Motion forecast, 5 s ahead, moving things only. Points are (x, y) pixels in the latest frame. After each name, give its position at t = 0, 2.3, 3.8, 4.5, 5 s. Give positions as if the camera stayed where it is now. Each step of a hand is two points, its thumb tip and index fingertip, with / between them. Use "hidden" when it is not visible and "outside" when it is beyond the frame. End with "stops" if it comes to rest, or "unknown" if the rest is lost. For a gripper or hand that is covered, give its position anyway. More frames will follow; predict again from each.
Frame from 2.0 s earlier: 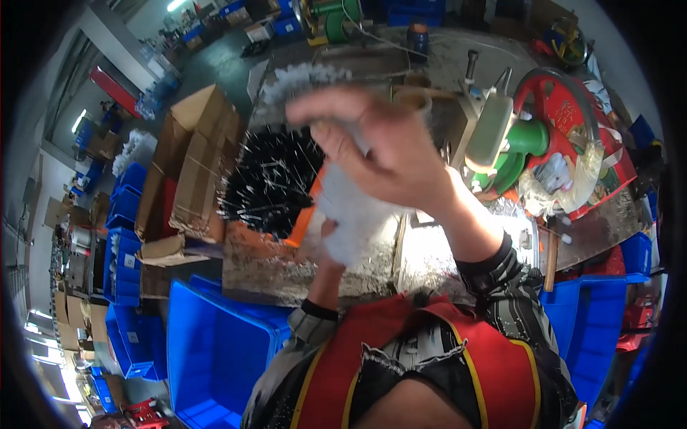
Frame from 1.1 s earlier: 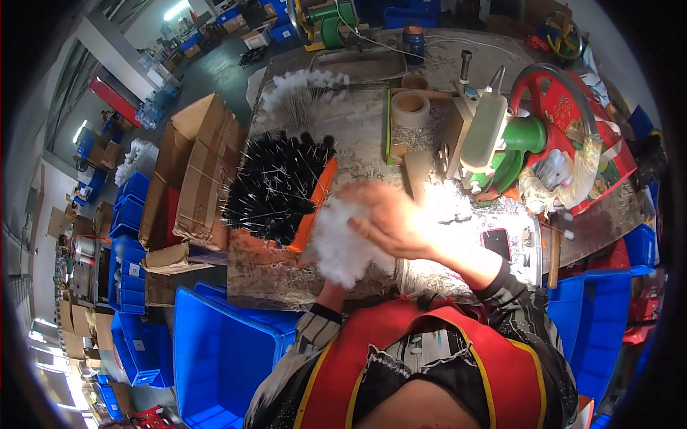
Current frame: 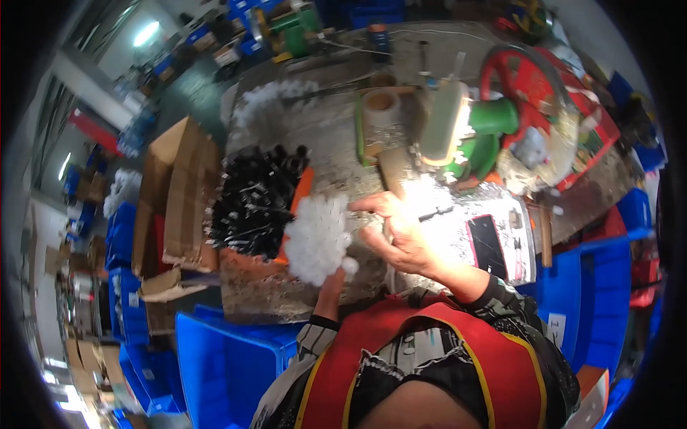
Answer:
orange tray of black brushes: (261, 204) (261, 204) (257, 202) (287, 192) (297, 182)
left hand: (337, 237)/(332, 233) (277, 255)/(274, 249) (234, 236)/(232, 229) (250, 222)/(236, 196) (272, 226)/(275, 190)
right hand: (366, 233)/(358, 207) (575, 268)/(574, 269) (289, 179)/(303, 173) (274, 171)/(282, 156) (303, 209)/(308, 204)

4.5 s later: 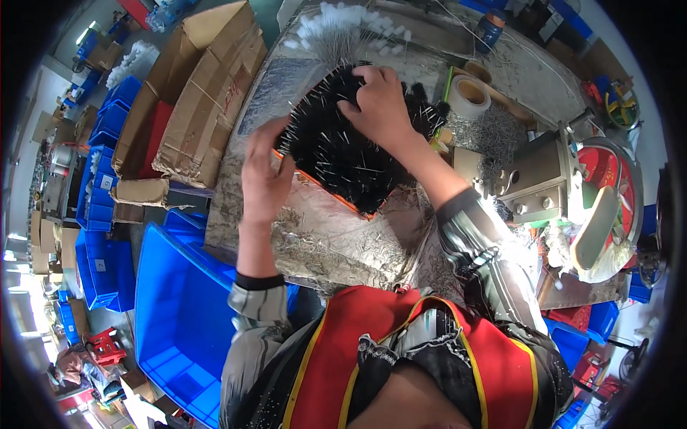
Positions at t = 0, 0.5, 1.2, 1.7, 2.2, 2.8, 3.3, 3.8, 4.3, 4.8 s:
orange tray of black brushes: (354, 145) (365, 135) (369, 128) (360, 129) (351, 120) (348, 113) (348, 119) stops
bunch of black wire brushes: hidden hidden hidden hidden (263, 100) (251, 88) (314, 196) (380, 238) (386, 238) (394, 245)
left hand: (288, 156)/(287, 120) (305, 167)/(329, 128) (299, 148)/(321, 128) (290, 136)/(294, 131) (280, 124)/(296, 118) (247, 95)/(263, 69) (339, 193)/(343, 149) (385, 229)/(393, 206) (387, 237)/(397, 213) (397, 236)/(404, 219)
right hand: (343, 108)/(360, 97) (355, 167)/(362, 164) (334, 206)/(331, 189) (335, 214)/(341, 213) (349, 192)/(366, 188) (353, 192)/(364, 186) (446, 187)/(436, 171) (408, 222)/(408, 220) (434, 194)/(424, 195) (402, 204)/(399, 200)

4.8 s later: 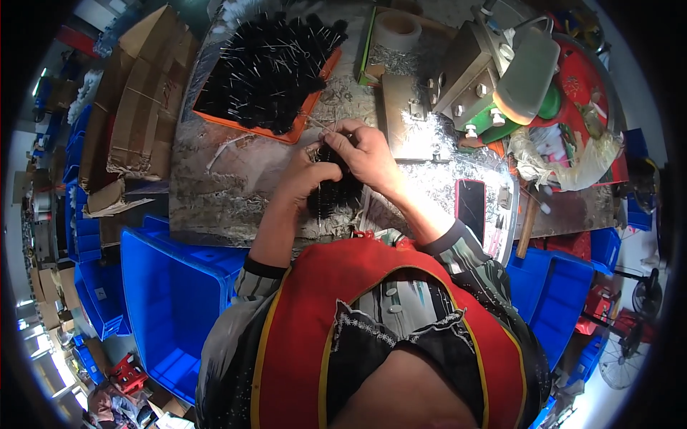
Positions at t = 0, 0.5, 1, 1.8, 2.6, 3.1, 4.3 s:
bunch of black wire brushes: (334, 182) (334, 192) (303, 188) (313, 175) (337, 175) (333, 176) (351, 157)
left hand: (335, 172)/(341, 155) (346, 179)/(346, 155) (304, 170)/(309, 160) (316, 156)/(318, 147) (356, 160)/(352, 150) (355, 155)/(345, 139) (340, 133)/(338, 121)
right hand: (329, 137)/(330, 136) (318, 153)/(319, 146) (358, 107)/(359, 107) (328, 150)/(322, 140) (366, 155)/(345, 130) (319, 139)/(323, 125) (443, 183)/(449, 164)

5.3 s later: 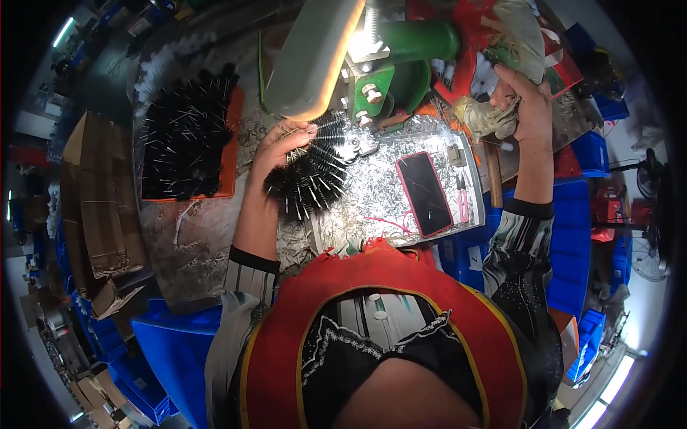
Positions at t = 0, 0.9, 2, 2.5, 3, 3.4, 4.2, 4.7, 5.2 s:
bunch of black wire brushes: (308, 169) (308, 166) (314, 164) (316, 160) (306, 161) (306, 158) (310, 156) (326, 151) (327, 149)
left hand: (304, 136)/(304, 124) (300, 131)/(299, 120) (302, 124)/(296, 116) (297, 121)/(291, 116) (292, 122)/(287, 115) (292, 115)/(288, 109) (296, 114)/(290, 110) stops
right hand: (500, 70)/(507, 81) (488, 95)/(488, 101) (497, 83)/(505, 103) (510, 50)/(519, 75) (496, 77)/(502, 94) (505, 60)/(509, 77) (483, 97)/(484, 104) (503, 72)/(511, 93) (483, 96)/(480, 92)

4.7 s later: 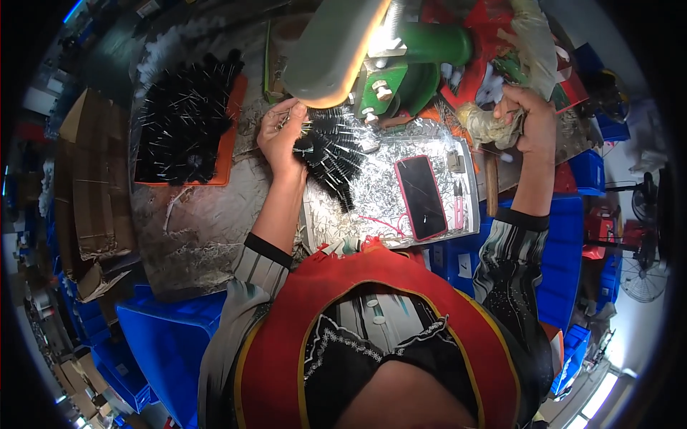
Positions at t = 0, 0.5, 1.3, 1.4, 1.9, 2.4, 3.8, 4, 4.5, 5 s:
bunch of black wire brushes: (325, 146) (326, 145) (308, 149) (311, 149) (310, 158) (309, 158) (308, 152) (308, 151) stops
left hand: (302, 106)/(294, 102) (303, 104)/(295, 101) (292, 119)/(284, 115) (295, 123)/(285, 118) (315, 136)/(293, 126) (314, 137)/(301, 130) (303, 126)/(289, 115) (304, 122)/(291, 110) stops
right hand: (508, 81)/(514, 102) (486, 103)/(484, 100) (327, 184)/(334, 171) (327, 181)/(335, 172) (328, 180)/(329, 150) (320, 191)/(324, 168) (430, 136)/(428, 132) (480, 110)/(482, 103) (519, 63)/(516, 78) (504, 79)/(510, 95)

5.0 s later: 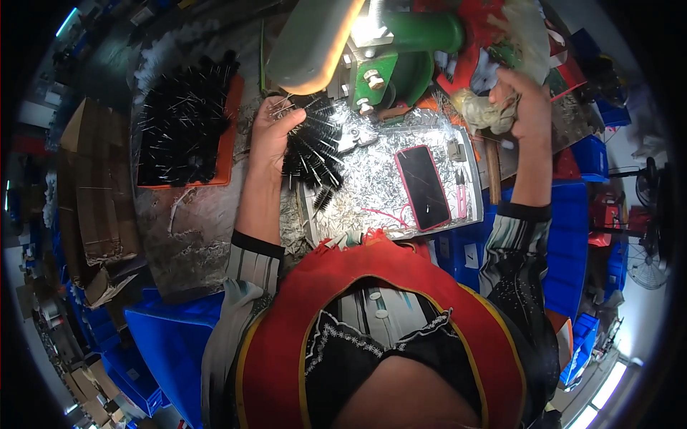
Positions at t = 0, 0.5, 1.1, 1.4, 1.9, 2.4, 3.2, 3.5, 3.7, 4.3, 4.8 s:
bunch of black wire brushes: (311, 142) (319, 139) (317, 143) (319, 138) (324, 132) (305, 132) (324, 143) (316, 130) (312, 131) (318, 130) (307, 127)
left hand: (303, 114)/(287, 102) (307, 108)/(288, 103) (307, 107)/(289, 111) (304, 102)/(289, 110) (307, 96)/(292, 104) (282, 105)/(267, 115) (315, 113)/(293, 103) (300, 109)/(283, 105) (295, 108)/(278, 107) (297, 104)/(282, 99) (288, 101)/(273, 98)
right hand: (504, 67)/(511, 83) (495, 86)/(494, 94) (500, 79)/(500, 86) (507, 67)/(510, 85) (491, 92)/(494, 95) (509, 60)/(504, 71) (480, 91)/(480, 100) (486, 89)/(487, 97) (502, 66)/(506, 82) (491, 88)/(492, 85) (505, 74)/(506, 76)

